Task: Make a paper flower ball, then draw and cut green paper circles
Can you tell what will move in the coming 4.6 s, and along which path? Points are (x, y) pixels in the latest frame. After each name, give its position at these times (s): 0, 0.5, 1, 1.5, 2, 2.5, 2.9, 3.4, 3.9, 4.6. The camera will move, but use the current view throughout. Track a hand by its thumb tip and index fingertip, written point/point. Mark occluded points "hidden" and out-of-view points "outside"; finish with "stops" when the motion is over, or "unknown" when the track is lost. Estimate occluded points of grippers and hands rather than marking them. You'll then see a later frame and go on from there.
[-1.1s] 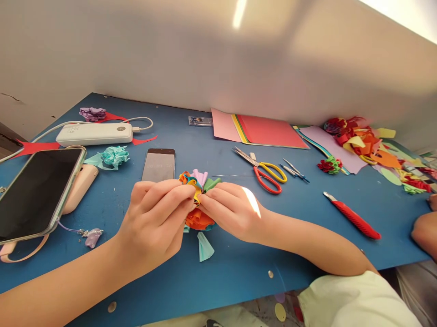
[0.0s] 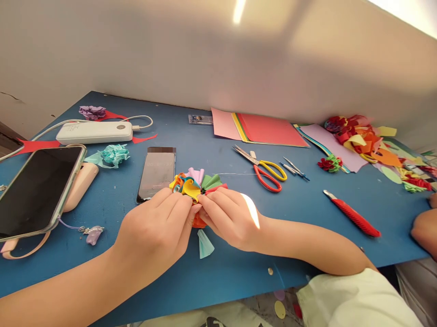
left hand: (192, 207)/(188, 219) (190, 205)/(191, 216) (193, 210)/(191, 223) (189, 209)/(183, 226) (192, 211)/(191, 220) (190, 204)/(191, 212) (171, 182)/(177, 178) (191, 196)/(187, 176) (186, 201)/(188, 184) (181, 207)/(189, 194)
right hand: (204, 206)/(208, 216) (204, 206)/(211, 217) (201, 213)/(209, 221) (206, 207)/(209, 215) (201, 212)/(203, 210) (203, 210)/(205, 207) (204, 210)/(205, 208) (203, 208)/(196, 208) (197, 210)/(206, 200) (204, 198)/(209, 195)

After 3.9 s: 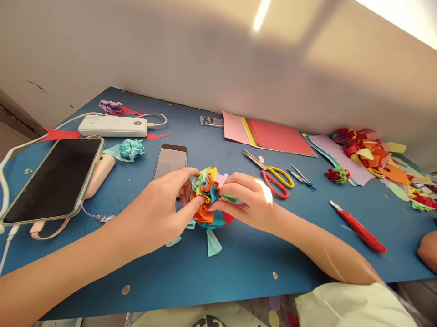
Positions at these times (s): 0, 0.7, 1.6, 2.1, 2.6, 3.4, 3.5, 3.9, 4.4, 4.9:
left hand: (203, 198)/(204, 182) (199, 203)/(210, 191) (205, 209)/(209, 206) (198, 204)/(212, 201) (202, 210)/(214, 202) (208, 213)/(208, 216) (205, 212)/(205, 217) (208, 208)/(203, 215) (204, 205)/(195, 220) (198, 207)/(207, 205)
right hand: (212, 207)/(221, 199) (218, 196)/(223, 194) (217, 200)/(215, 195) (218, 200)/(221, 201) (225, 196)/(220, 191) (217, 203)/(213, 194) (218, 205)/(213, 194) (216, 204)/(212, 195) (213, 206)/(210, 198) (214, 206)/(216, 200)

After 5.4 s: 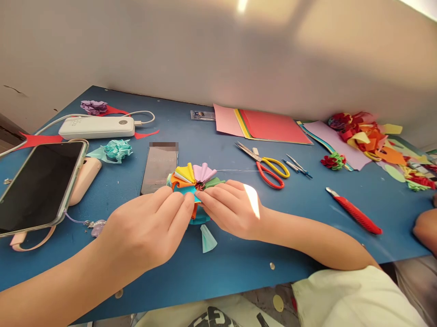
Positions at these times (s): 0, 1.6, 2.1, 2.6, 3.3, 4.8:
multicolored paper flower ball: (194, 192) (199, 194) (199, 196) (196, 194) (194, 190) (197, 181)
left hand: (187, 204)/(189, 203) (195, 218)/(198, 215) (193, 217)/(199, 212) unknown
right hand: (204, 203)/(199, 196) (206, 210)/(202, 207) (219, 203)/(211, 200) (216, 204)/(217, 202) (200, 204)/(201, 204) (242, 222)/(252, 226)

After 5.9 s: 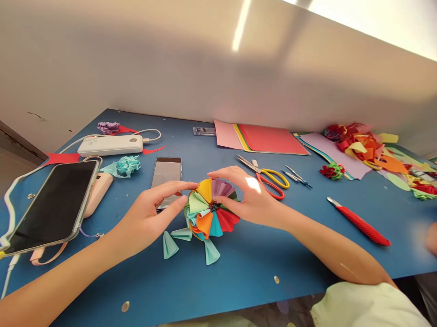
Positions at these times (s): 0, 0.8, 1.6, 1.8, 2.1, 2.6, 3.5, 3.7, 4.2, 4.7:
multicolored paper flower ball: (212, 208) (209, 220) (213, 226) (211, 228) (212, 228) (211, 223) (209, 215) (207, 216) (205, 211) (207, 209)
left hand: (191, 198)/(197, 187) (204, 246)/(205, 191) (193, 200)/(203, 194) (192, 196)/(204, 196) (191, 194)/(203, 196) (191, 199)/(198, 188) (190, 218)/(216, 207) (191, 219)/(215, 209) (189, 228)/(198, 217) (196, 237)/(203, 242)
right hand: (220, 195)/(208, 177) (217, 266)/(217, 210) (225, 271)/(213, 269) (228, 271)/(214, 272) (227, 272)/(218, 272) (223, 259)/(221, 236) (220, 226)/(215, 230) (217, 224)/(212, 231) (211, 219)/(208, 223) (214, 224)/(213, 229)

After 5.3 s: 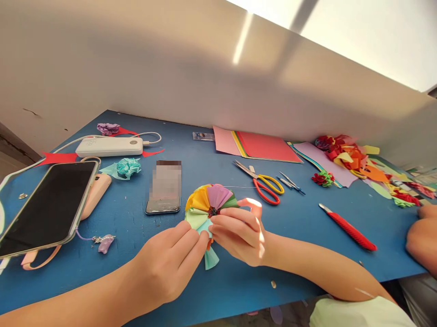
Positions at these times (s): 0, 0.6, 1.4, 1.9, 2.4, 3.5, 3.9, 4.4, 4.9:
multicolored paper flower ball: (210, 212) (212, 211) (210, 213) (208, 215) (210, 213) (214, 201) (210, 207) stops
left hand: (199, 244)/(210, 241) (189, 204)/(196, 200) (198, 213)/(205, 214) (197, 211)/(202, 215) (193, 214)/(205, 216) (190, 194)/(198, 197) (202, 200)/(206, 202) (201, 204)/(203, 211) (202, 209)/(199, 218)
right hand: (219, 232)/(214, 236) (218, 210)/(217, 211) (205, 214)/(210, 211) (210, 220)/(208, 216) (209, 218)/(207, 213) (217, 190)/(213, 193) (214, 200)/(207, 201) (212, 202)/(207, 201) (212, 207)/(206, 207)

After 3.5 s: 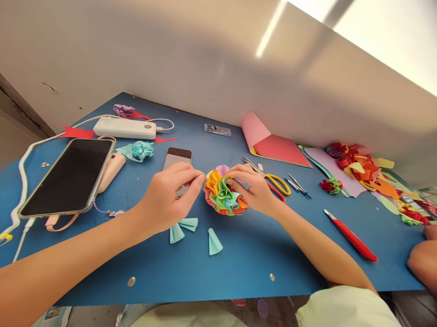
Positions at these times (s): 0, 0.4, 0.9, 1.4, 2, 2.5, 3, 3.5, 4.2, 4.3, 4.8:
multicolored paper flower ball: (225, 191) (221, 196) (222, 195) (222, 198) (224, 201) (225, 201) (227, 201) (226, 202) (224, 206) stops
left hand: (206, 180)/(212, 184) (215, 188)/(218, 190) (214, 191)/(214, 198) (215, 196)/(210, 204) (212, 200)/(210, 208) (211, 201)/(210, 209) (216, 205)/(218, 207) (209, 217)/(218, 217) (205, 240)/(210, 235) (206, 241)/(209, 237) (216, 214)/(226, 209)
right hand: (229, 180)/(224, 183) (226, 189)/(218, 190) (224, 191)/(219, 190) (224, 196)/(217, 195) (221, 202)/(222, 207) (223, 201)/(221, 205) (226, 203)/(223, 208) (233, 220)/(232, 224) (231, 211)/(227, 203) (231, 212)/(226, 209) (226, 214)/(226, 214)

